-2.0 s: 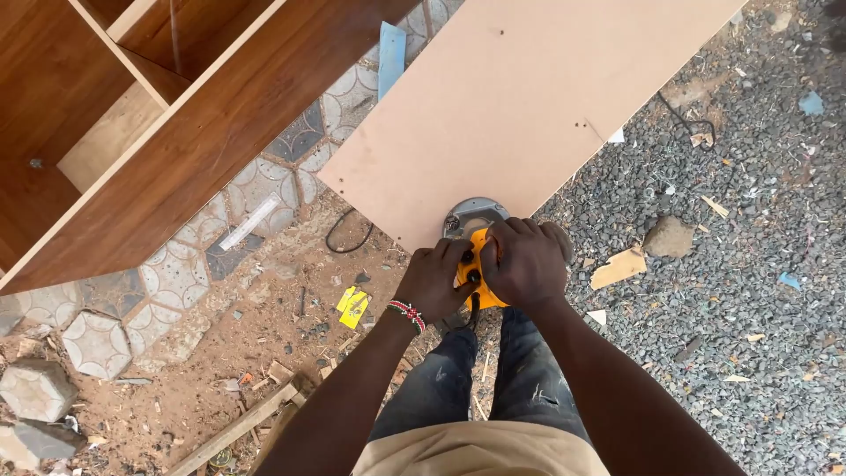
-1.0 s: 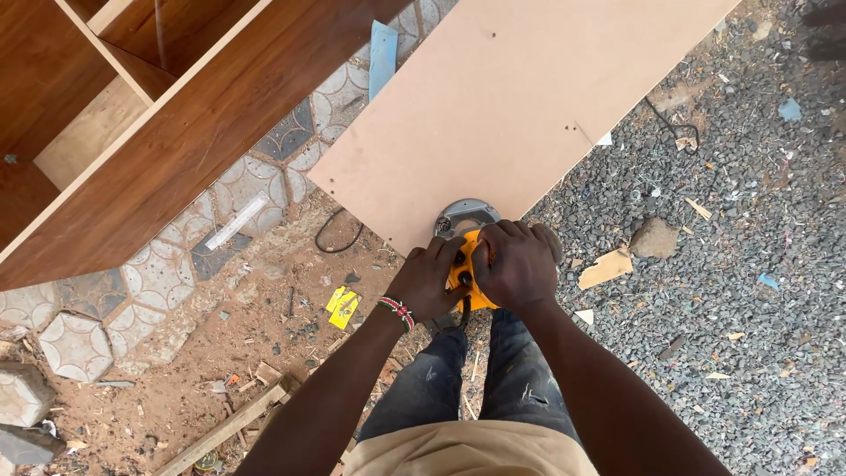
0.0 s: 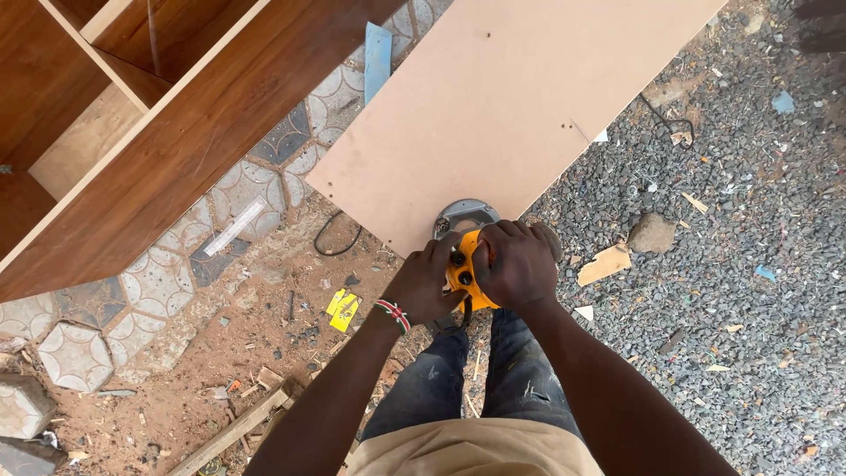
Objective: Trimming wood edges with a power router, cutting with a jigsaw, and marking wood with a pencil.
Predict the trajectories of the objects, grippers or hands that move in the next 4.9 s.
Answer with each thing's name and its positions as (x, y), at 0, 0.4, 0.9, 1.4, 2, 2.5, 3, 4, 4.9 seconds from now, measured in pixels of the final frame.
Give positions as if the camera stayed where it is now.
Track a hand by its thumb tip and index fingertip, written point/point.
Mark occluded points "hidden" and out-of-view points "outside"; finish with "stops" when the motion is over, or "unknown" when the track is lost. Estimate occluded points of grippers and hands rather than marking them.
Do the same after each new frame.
left hand: (463, 290)/(460, 232) (443, 271)/(439, 226) (453, 285)/(452, 246) (469, 287)/(464, 273) (464, 284)/(471, 272) (464, 284)/(466, 276) (463, 266)/(466, 226) (459, 283)/(462, 262) (469, 288)/(461, 276)

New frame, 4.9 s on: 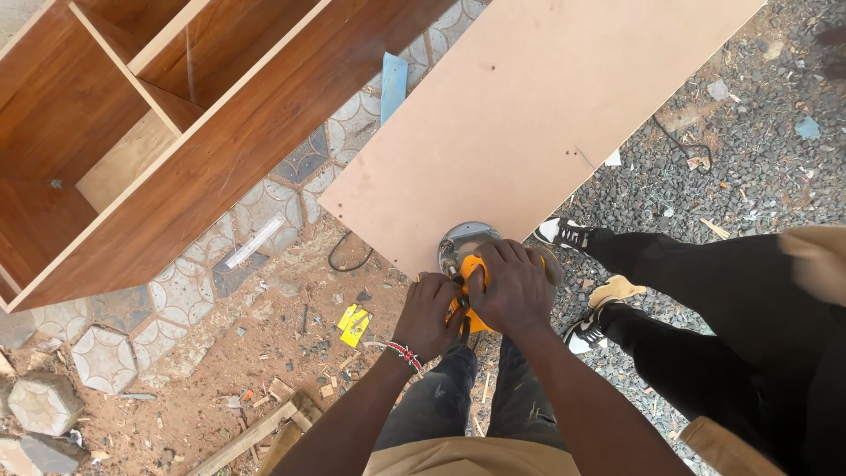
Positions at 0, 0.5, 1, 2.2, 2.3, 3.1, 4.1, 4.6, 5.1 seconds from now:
orange power router: (477, 282) (477, 281) (476, 281) (472, 279) (475, 289) (479, 279) (481, 279) (498, 281) (486, 282)
right hand: (476, 269)/(477, 256) (477, 270)/(476, 258) (476, 270)/(476, 259) (477, 296)/(468, 302) (477, 265)/(484, 278) (474, 267)/(477, 242) (467, 269)/(473, 242) (557, 237)/(521, 221) (529, 239)/(506, 239)

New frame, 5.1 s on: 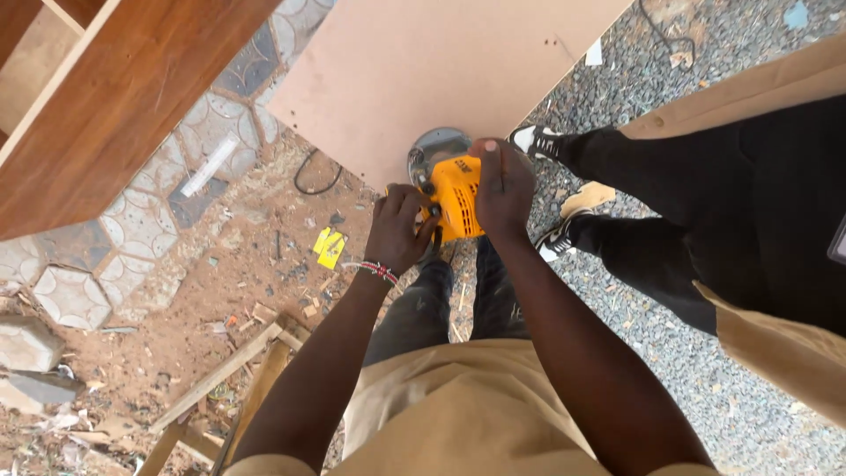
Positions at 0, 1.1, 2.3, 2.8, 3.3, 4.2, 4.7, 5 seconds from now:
right hand: (499, 140)/(475, 142) (492, 142)/(470, 157) (475, 150)/(473, 145) (477, 148)/(473, 141) (475, 165)/(501, 114) (478, 164)/(476, 117) (419, 180)/(439, 146) (421, 183)/(437, 151)

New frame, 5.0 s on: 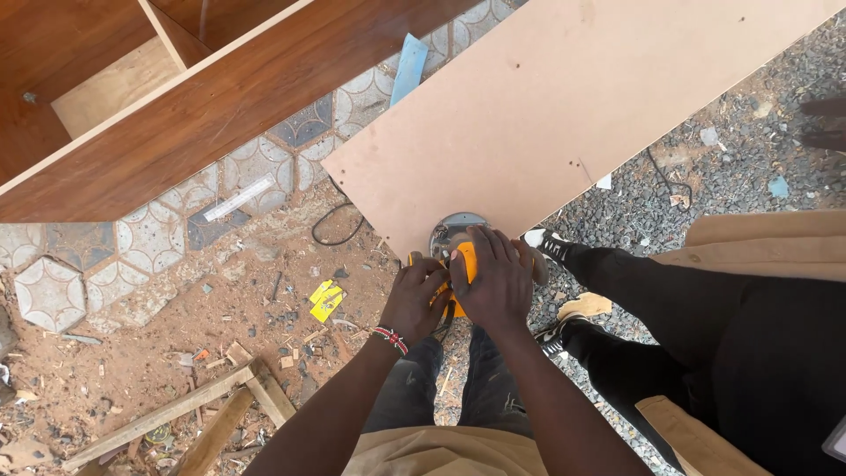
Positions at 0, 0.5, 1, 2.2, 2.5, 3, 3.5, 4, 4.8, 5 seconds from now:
right hand: (450, 255)/(469, 230) (447, 257)/(468, 234) (451, 255)/(468, 235) (452, 266)/(462, 249) (450, 268)/(460, 252) (449, 270)/(459, 253) (448, 256)/(463, 237) stops

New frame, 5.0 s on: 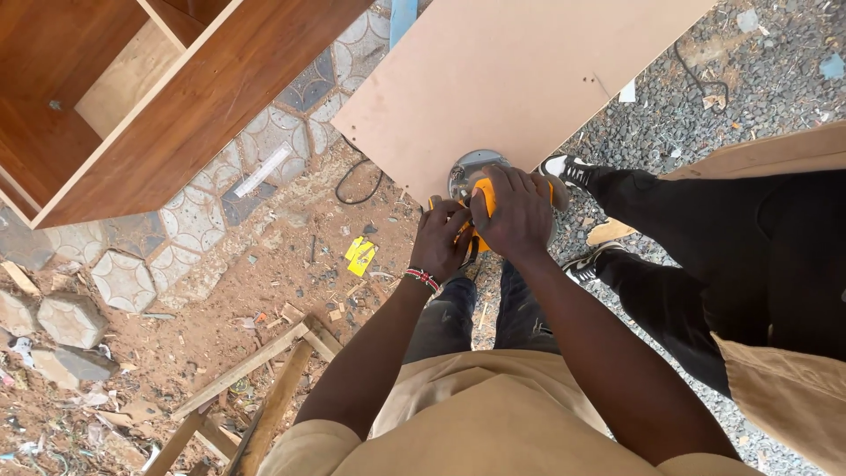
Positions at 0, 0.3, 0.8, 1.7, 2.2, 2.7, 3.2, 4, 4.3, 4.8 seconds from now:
left hand: (470, 225)/(473, 215) (472, 225)/(476, 215) (472, 231)/(477, 209) (474, 226)/(470, 216) (474, 227)/(463, 214) (444, 183)/(441, 189) (446, 189)/(445, 195) (444, 184)/(442, 191) (449, 187)/(445, 195) (452, 190)/(448, 204)
right hand: (472, 191)/(485, 171) (473, 190)/(485, 167) (528, 176)/(530, 144) (522, 201)/(527, 176) (545, 178)/(544, 175) (518, 171)/(517, 175) (528, 177)/(524, 177) stops

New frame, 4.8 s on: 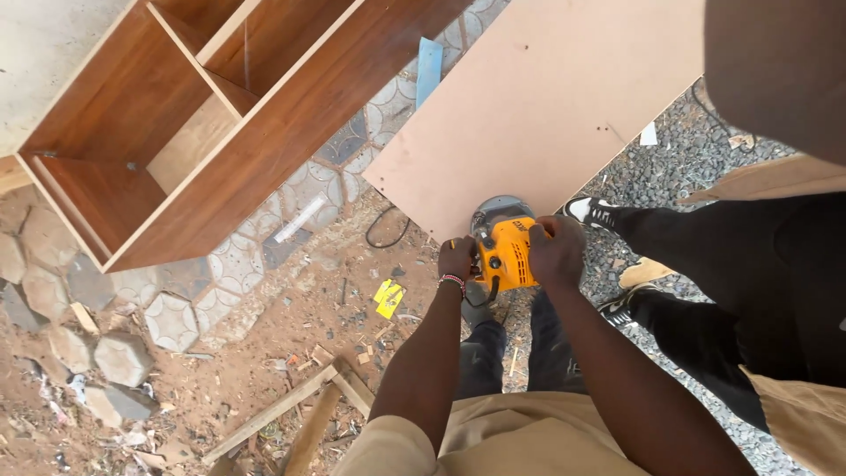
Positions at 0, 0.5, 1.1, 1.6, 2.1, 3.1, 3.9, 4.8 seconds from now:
left hand: (472, 237)/(468, 250) (474, 236)/(466, 244) (473, 239)/(464, 246) (471, 237)/(466, 246) (474, 231)/(465, 243) (479, 262)/(470, 253) (458, 260)/(460, 260) (473, 239)/(459, 251)

